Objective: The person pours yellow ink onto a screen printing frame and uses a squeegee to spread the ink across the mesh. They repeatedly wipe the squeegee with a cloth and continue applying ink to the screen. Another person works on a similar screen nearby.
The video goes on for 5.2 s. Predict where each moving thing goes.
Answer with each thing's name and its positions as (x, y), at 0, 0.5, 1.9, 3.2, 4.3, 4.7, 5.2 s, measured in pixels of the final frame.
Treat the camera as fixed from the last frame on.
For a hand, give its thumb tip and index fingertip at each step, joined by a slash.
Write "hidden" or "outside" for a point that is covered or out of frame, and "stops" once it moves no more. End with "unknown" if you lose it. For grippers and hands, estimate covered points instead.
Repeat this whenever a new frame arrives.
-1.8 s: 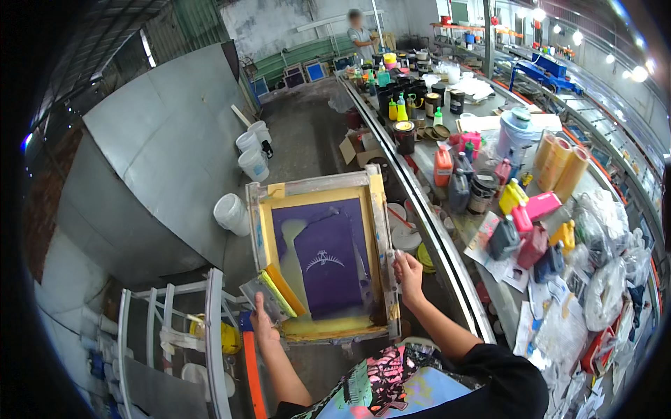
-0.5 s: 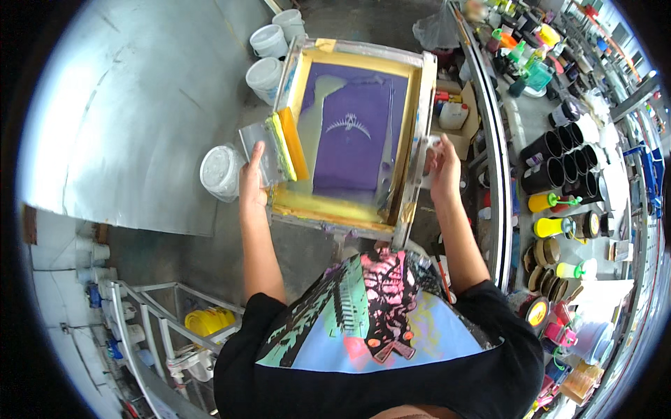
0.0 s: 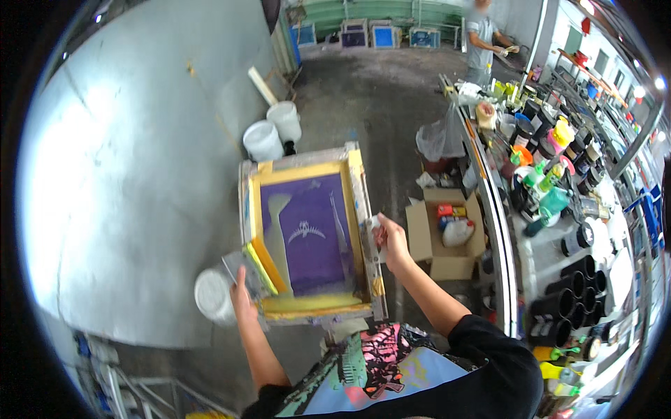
screen printing frame with purple mesh and bird logo: (307, 235) (324, 120) (426, 57) (476, 91) stops
squeegee with metal handle and orange blade: (255, 270) (271, 143) (402, 53) (474, 83) (467, 89) (451, 78) (472, 80)
left hand: (241, 270)/(243, 270) (260, 136)/(261, 143) (401, 47)/(402, 55) (476, 79)/(475, 86) (468, 86)/(469, 89) (449, 77)/(452, 78) (472, 78)/(471, 79)
right hand: (381, 216)/(382, 233) (380, 116)/(379, 128) (451, 60)/(448, 62) (472, 99)/(475, 101) stops

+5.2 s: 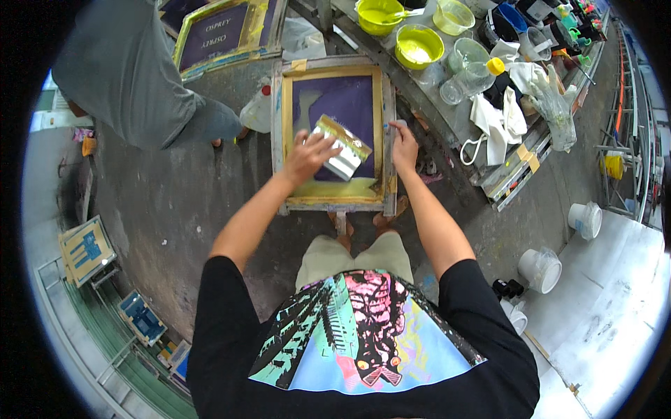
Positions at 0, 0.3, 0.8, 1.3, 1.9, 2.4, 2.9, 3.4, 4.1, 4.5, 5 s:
squeegee with metal handle and orange blade: (342, 147) (360, 99) (318, 89) (313, 154) (322, 214) (314, 138) (325, 169) (328, 165) (342, 230) (266, 171) (287, 149)
left hand: (326, 152)/(339, 151) (340, 99)/(356, 103) (301, 99)/(315, 91) (301, 155)/(309, 150) (317, 220)/(326, 209) (296, 146)/(304, 132) (298, 179)/(296, 168) (316, 181)/(310, 170) (331, 225)/(348, 216) (267, 162)/(267, 162) (270, 138)/(276, 142)
right hand: (399, 131)/(392, 123) (398, 132)/(392, 125) (398, 133)/(392, 125) (399, 131)/(394, 122) (401, 130)/(395, 122) (396, 130)/(390, 121) (394, 128)/(389, 121) (392, 129)/(387, 123) (423, 201)/(423, 198) (444, 252)/(438, 254) (369, 212)/(386, 189)

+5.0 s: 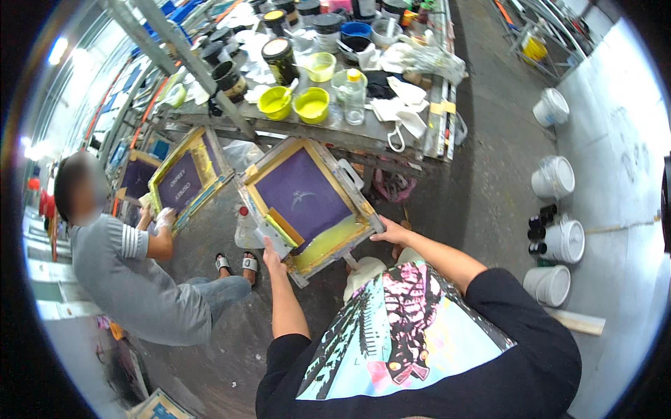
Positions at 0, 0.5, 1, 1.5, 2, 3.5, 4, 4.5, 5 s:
looped white fabric strip: (396, 138) (396, 138) (396, 138) (396, 138) (384, 139) (405, 201) (412, 297) (405, 281) (413, 148)
left hand: (265, 237)/(273, 239) (270, 226)/(273, 232) (262, 227)/(263, 231) (298, 313)/(305, 317) (352, 305)/(351, 306) (383, 193)/(397, 192) (397, 296)/(406, 295) (400, 271)/(401, 271) (418, 149)/(416, 148)
right hand: (369, 240)/(372, 218) (385, 242)/(385, 235) (448, 251)/(448, 251) (455, 111)/(449, 104) (394, 132)/(392, 130) (416, 114)/(411, 116) (351, 81)/(339, 82) (359, 72)/(360, 72) (419, 136)/(413, 138)

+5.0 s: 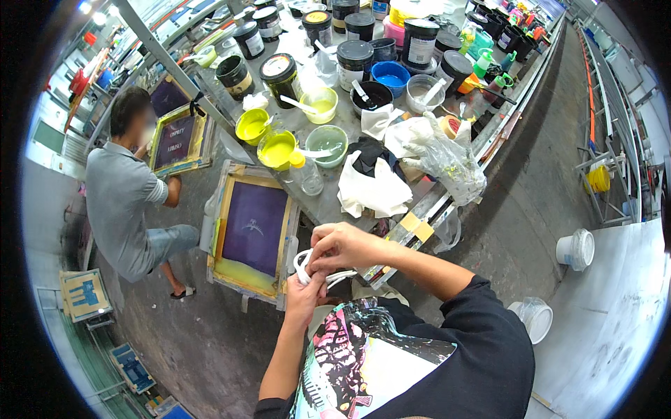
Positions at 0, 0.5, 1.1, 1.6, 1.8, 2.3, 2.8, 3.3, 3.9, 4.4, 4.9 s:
looped white fabric strip: (312, 270) (277, 314) (269, 317) (269, 326) (269, 323) (244, 313) (217, 344) (183, 312) (215, 198) hidden hidden
small white rag: (377, 120) (380, 120) (394, 109) (394, 116) (392, 119) (263, 151) (188, 190) (207, 205) hidden hidden hidden
left hand: (324, 270)/(328, 264) (281, 310)/(290, 310) (271, 313)/(279, 314) (269, 321)/(277, 321) (269, 320)/(278, 320) (249, 312)/(259, 313) (222, 345)/(230, 346) (187, 310)/(194, 312) (219, 197)/(221, 202) (189, 265)/(190, 267) (230, 335)/(233, 335)
right hand: (319, 267)/(315, 263) (384, 120)/(397, 116) (409, 104)/(404, 101) (419, 107)/(405, 103) (420, 110)/(405, 106) (304, 113)/(271, 112) (193, 168)/(188, 172) (212, 175)/(211, 170) (365, 363)/(366, 358) (362, 348)/(363, 343) (383, 213)/(380, 206)

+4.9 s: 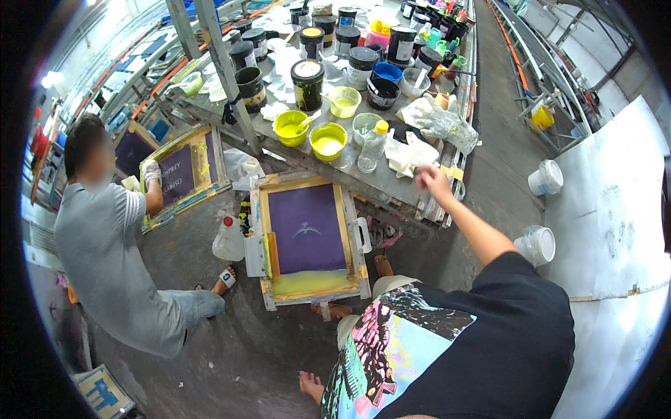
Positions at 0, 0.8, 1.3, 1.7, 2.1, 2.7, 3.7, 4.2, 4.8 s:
large crumpled white cloth: (410, 155) (410, 155) (410, 155) (410, 155) (410, 155) (410, 155) (399, 164) (404, 174) (404, 174)
left hand: (299, 371)/(300, 371) (363, 377)/(362, 377) (396, 310)/(356, 289) unknown
right hand: (422, 173)/(417, 170) (374, 107)/(371, 104) (397, 124)/(389, 123) (443, 149)/(437, 147) (468, 141)/(468, 127) (454, 155)/(459, 137) (412, 172)/(408, 163) (384, 239)/(379, 233) (378, 256)/(375, 254)

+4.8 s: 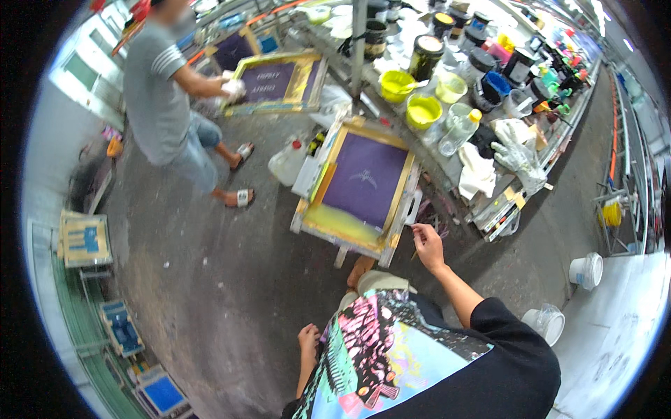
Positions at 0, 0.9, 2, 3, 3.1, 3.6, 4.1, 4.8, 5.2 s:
clear cup of pale yellow ink with spatula: (451, 88) (451, 88) (464, 90) (404, 142) (381, 175) (297, 220) (255, 222) (278, 222) (266, 223)
left hand: (316, 325)/(314, 321) (275, 238)/(277, 237) (254, 256)/(256, 255) (362, 205)/(344, 176) (369, 221)/(347, 186) (302, 247)/(265, 220) (262, 241)/(236, 221) (285, 240)/(265, 208) (273, 243)/(257, 216)
right hand: (420, 231)/(418, 228) (451, 90)/(459, 86) (471, 90)/(477, 96) (415, 164)/(423, 152) (392, 199)/(400, 184) (300, 242)/(317, 228) (247, 250)/(264, 232) (273, 217)/(273, 208) (283, 157)/(282, 138)

